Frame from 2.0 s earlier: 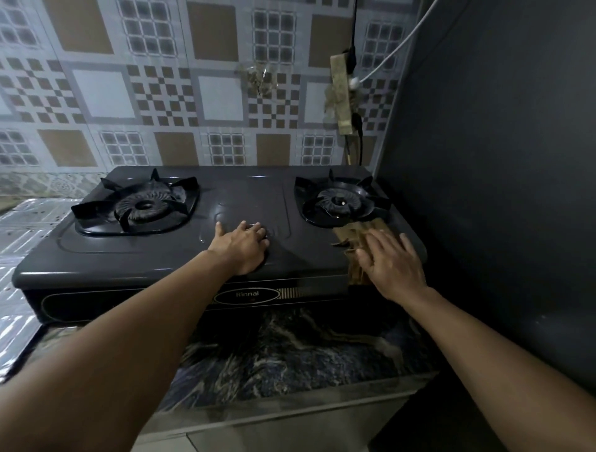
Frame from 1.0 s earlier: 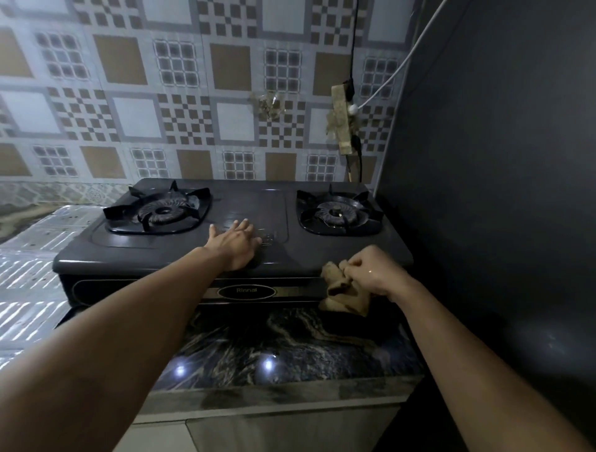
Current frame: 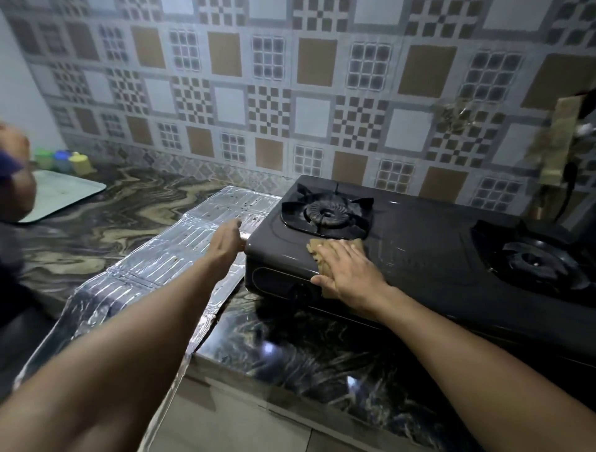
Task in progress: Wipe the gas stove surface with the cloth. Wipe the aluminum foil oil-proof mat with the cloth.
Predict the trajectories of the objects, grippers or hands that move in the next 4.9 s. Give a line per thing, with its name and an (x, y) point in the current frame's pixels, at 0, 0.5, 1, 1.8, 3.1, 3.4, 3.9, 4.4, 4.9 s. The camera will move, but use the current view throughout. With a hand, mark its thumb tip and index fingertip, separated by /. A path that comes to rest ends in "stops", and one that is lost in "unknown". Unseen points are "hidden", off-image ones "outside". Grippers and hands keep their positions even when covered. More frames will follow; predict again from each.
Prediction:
brown cloth: (326, 256) (256, 235) (252, 253) (290, 305) (157, 269) (140, 291) (184, 238) (183, 284) (152, 314)
left hand: (240, 219)/(246, 228) (215, 227)/(225, 238) (191, 224)/(196, 231) (263, 288)/(271, 296) (113, 262)/(117, 250) (107, 259)/(107, 254) (64, 376)/(33, 410) (54, 393)/(73, 388) (30, 387)/(68, 379)
right hand: (309, 275)/(319, 242) (239, 262)/(246, 233) (257, 284)/(259, 286) (300, 283)/(293, 285) (180, 223)/(165, 250) (135, 263)/(140, 277) (188, 257)/(180, 244) (192, 289)/(184, 269) (156, 333)/(142, 315)

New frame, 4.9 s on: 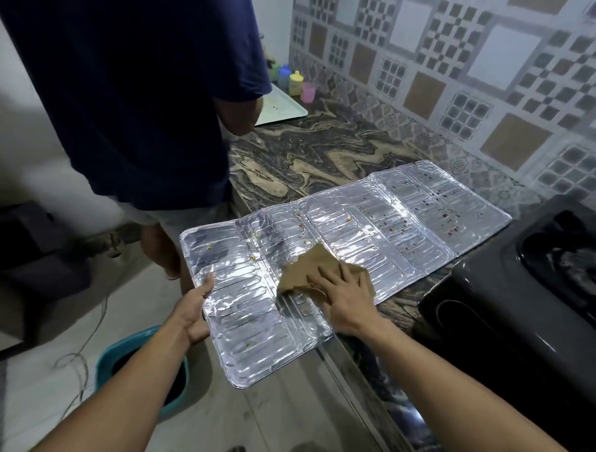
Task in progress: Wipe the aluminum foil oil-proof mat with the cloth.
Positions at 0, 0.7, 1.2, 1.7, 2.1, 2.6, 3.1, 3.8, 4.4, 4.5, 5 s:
brown cloth: (317, 272) (338, 261) (319, 268) (295, 279) (297, 284) (290, 294) (248, 293) (223, 319) (316, 267) (296, 276) (298, 247)
aluminum foil mat: (346, 242) (351, 238) (348, 243) (343, 244) (341, 245) (339, 249) (342, 249) (335, 249) (339, 245) (339, 246) (331, 242)
left hand: (216, 275)/(236, 281) (213, 267)/(229, 281) (221, 266)/(219, 280) (219, 273)/(244, 274) (179, 280)/(242, 269) (198, 274)/(249, 266) (193, 267)/(245, 274) (210, 275)/(228, 295) (198, 262)/(230, 266) (200, 265)/(230, 270) (195, 259)/(225, 265)
right hand: (314, 294)/(308, 267) (326, 274)/(334, 261) (302, 290)/(306, 289) (284, 300)/(280, 285) (283, 284)/(282, 271) (275, 295)/(271, 290) (246, 297)/(241, 294) (226, 324)/(211, 314) (315, 250)/(323, 256) (282, 272)/(284, 272) (296, 242)/(305, 232)

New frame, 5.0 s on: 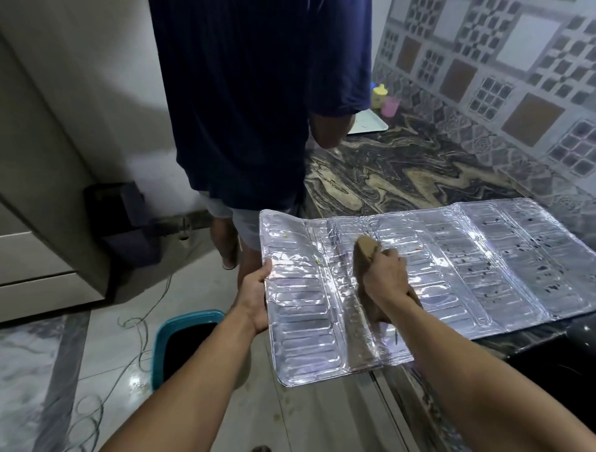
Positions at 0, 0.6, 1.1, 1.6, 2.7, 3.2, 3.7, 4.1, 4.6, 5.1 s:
brown cloth: (371, 266) (304, 261) (275, 257) (303, 254) (283, 237) (290, 236) (360, 260) (302, 239) (347, 295) (361, 277)
left hand: (274, 261)/(300, 271) (265, 253)/(295, 261) (271, 245)/(294, 253) (258, 238)/(293, 250) (249, 224)/(290, 231) (235, 222)/(297, 231) (265, 219)/(304, 237) (269, 220)/(304, 230) (271, 224)/(304, 242) (281, 246)/(282, 248)
right hand: (370, 261)/(380, 251) (311, 261)/(308, 251) (285, 265)/(273, 254) (313, 257)/(305, 254) (285, 237)/(276, 228) (293, 238)/(285, 230) (357, 235)/(349, 241) (303, 234)/(293, 232) (333, 285)/(318, 287) (342, 285)/(331, 265)

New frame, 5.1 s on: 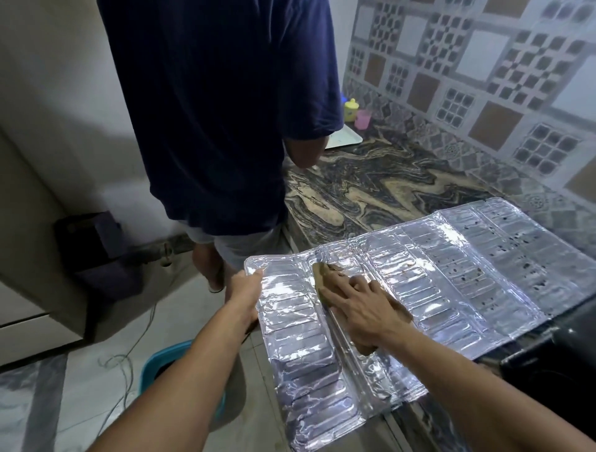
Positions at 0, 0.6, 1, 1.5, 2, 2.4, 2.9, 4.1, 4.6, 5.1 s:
brown cloth: (349, 296) (314, 268) (381, 348) (361, 340) (396, 320) (356, 291) (358, 285) (341, 253) (401, 312) (427, 286)
aluminum foil mat: (410, 289) (401, 278) (401, 280) (403, 283) (404, 284) (407, 279) (413, 282) (404, 277) (407, 279) (401, 282)
left hand: (265, 272)/(266, 273) (260, 269)/(262, 267) (260, 271)/(254, 273) (265, 282)/(253, 274) (264, 278)/(242, 273) (337, 296)/(326, 272) (358, 312)/(335, 268) (361, 316)/(332, 263) (377, 309)/(346, 259) (378, 330)/(346, 267)
right hand: (331, 306)/(318, 286) (309, 276)/(300, 262) (356, 330)/(343, 341) (347, 329)/(335, 342) (380, 310)/(362, 323) (366, 304)/(361, 278) (360, 297)/(355, 270) (345, 272)/(330, 257) (419, 318)/(401, 315) (418, 311)/(413, 288)

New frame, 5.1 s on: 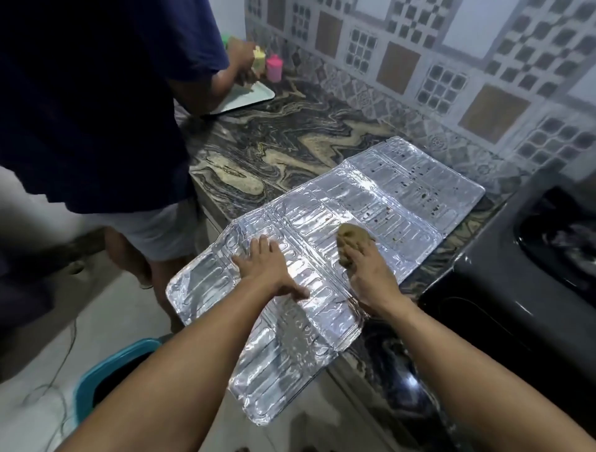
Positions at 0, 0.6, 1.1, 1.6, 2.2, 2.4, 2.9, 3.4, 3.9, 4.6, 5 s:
brown cloth: (351, 240) (368, 232) (346, 207) (329, 198) (346, 189) (381, 202) (325, 229) (336, 256) (351, 257) (309, 224) (318, 233)
aluminum foil mat: (326, 242) (321, 243) (316, 251) (325, 250) (320, 254) (322, 257) (301, 268) (291, 272) (287, 274) (290, 281) (290, 275)
left hand: (310, 295)/(271, 237) (307, 288)/(266, 229) (305, 287)/(259, 228) (306, 287)/(260, 227) (306, 287)/(260, 227) (306, 287)/(259, 228) (308, 284)/(268, 233) (299, 278)/(264, 226) (289, 283)/(258, 225) stops
right hand: (346, 266)/(339, 245) (362, 258)/(354, 234) (346, 221)/(334, 208) (329, 213)/(319, 200) (335, 200)/(337, 196) (374, 210)/(377, 198) (310, 248)/(302, 233) (323, 276)/(313, 254) (326, 284)/(320, 251) (327, 214)/(324, 197) (317, 239)/(313, 221)

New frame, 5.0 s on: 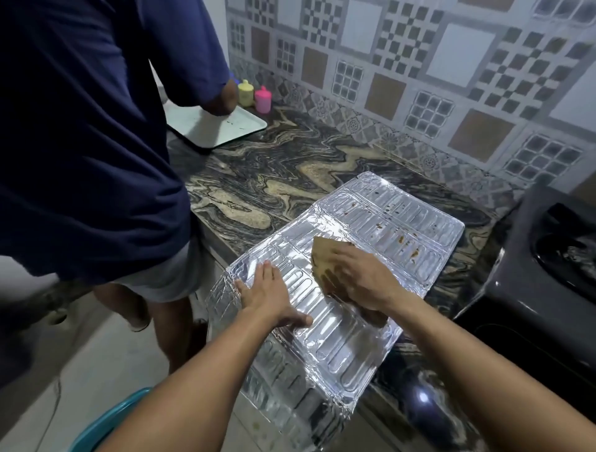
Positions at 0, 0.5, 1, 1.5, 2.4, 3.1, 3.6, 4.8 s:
brown cloth: (335, 266) (291, 255) (372, 257) (359, 281) (380, 266) (357, 236) (360, 258) (346, 215)
aluminum foil mat: (312, 312) (316, 316) (314, 318) (288, 342) (294, 316) (291, 318) (291, 321) (285, 314)
left hand: (313, 320)/(272, 260) (312, 316)/(270, 257) (312, 318)/(268, 260) (321, 313)/(292, 253) (327, 292)/(290, 235) (326, 291)/(287, 234) (329, 290)/(277, 234) (328, 289)/(279, 233)
right hand: (336, 272)/(328, 253) (291, 267)/(282, 247) (365, 262)/(375, 246) (350, 290)/(365, 269) (365, 261)/(375, 243) (368, 225)/(361, 221) (355, 263)/(341, 240) (342, 207)/(338, 202)

